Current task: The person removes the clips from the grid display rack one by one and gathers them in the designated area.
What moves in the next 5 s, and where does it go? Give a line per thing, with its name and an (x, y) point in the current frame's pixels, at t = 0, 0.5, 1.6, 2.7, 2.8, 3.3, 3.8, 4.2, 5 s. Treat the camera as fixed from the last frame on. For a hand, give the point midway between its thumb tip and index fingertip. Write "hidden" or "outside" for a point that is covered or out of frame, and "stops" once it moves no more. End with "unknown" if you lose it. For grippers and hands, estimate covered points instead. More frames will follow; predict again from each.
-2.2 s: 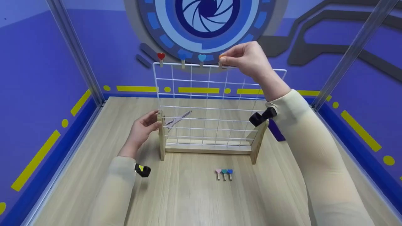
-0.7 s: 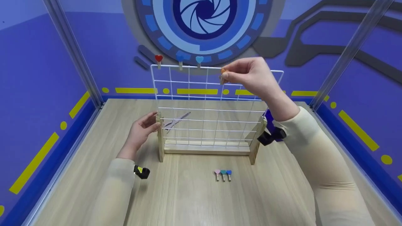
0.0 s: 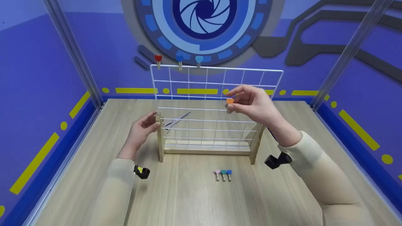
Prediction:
orange heart clip: (230, 103) (236, 121) (238, 154) (236, 174) stops
right hand: (230, 105) (237, 123) (239, 156) (236, 175) (237, 175) (237, 174) (238, 172) (241, 165) (236, 140)

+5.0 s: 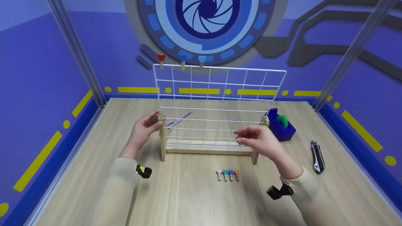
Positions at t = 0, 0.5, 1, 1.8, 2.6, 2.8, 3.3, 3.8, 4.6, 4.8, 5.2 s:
light blue heart clip: (202, 62) (202, 62) (202, 62) (202, 62) (201, 62) (201, 62) (201, 62) (202, 59) (212, 66) (216, 77) (220, 93)
right hand: (238, 140) (234, 115) (225, 90) (209, 49) (200, 61) (202, 63) (203, 62) (203, 57) (214, 65) (216, 78) (221, 95)

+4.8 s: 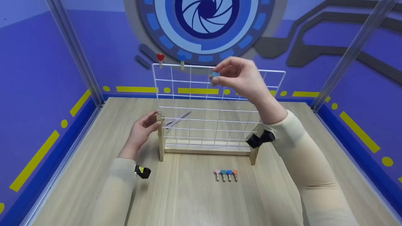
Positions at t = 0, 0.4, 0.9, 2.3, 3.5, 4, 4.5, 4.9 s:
light blue heart clip: (215, 77) (219, 93) (223, 113) (225, 162) (219, 187) stops
right hand: (215, 78) (220, 95) (224, 114) (225, 163) (220, 187) (220, 186) (219, 186) (222, 181)

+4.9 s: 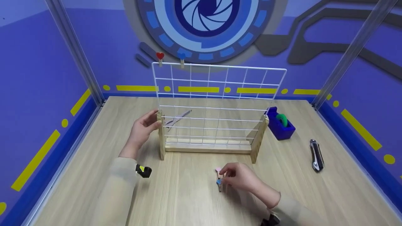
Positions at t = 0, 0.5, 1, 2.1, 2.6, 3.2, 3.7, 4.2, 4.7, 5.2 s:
right hand: (223, 179) (224, 164) (221, 145) (204, 82) (194, 53) (183, 59) (183, 61) (184, 59) (186, 56) (187, 56)

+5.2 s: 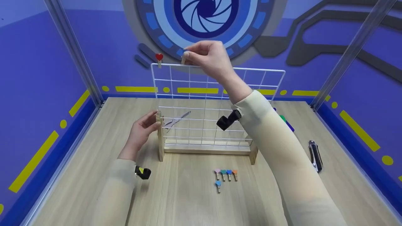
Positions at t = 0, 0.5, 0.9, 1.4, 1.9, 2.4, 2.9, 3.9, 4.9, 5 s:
blue heart clip: (185, 56) (193, 67) (203, 78) (214, 97) (220, 116) (227, 135) (228, 153) (227, 183) (225, 187) (225, 187)
right hand: (186, 57) (193, 68) (203, 78) (214, 98) (221, 116) (227, 136) (228, 154) (228, 183) (226, 187) (226, 187)

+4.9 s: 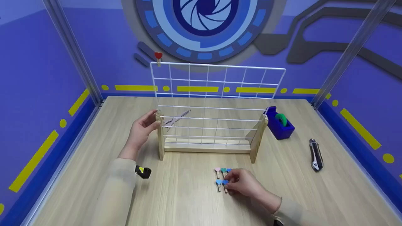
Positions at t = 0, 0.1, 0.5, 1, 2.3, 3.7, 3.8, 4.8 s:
right hand: (226, 186) (226, 186) (226, 185) (230, 177) (215, 128) (172, 55) (169, 54) (159, 60)

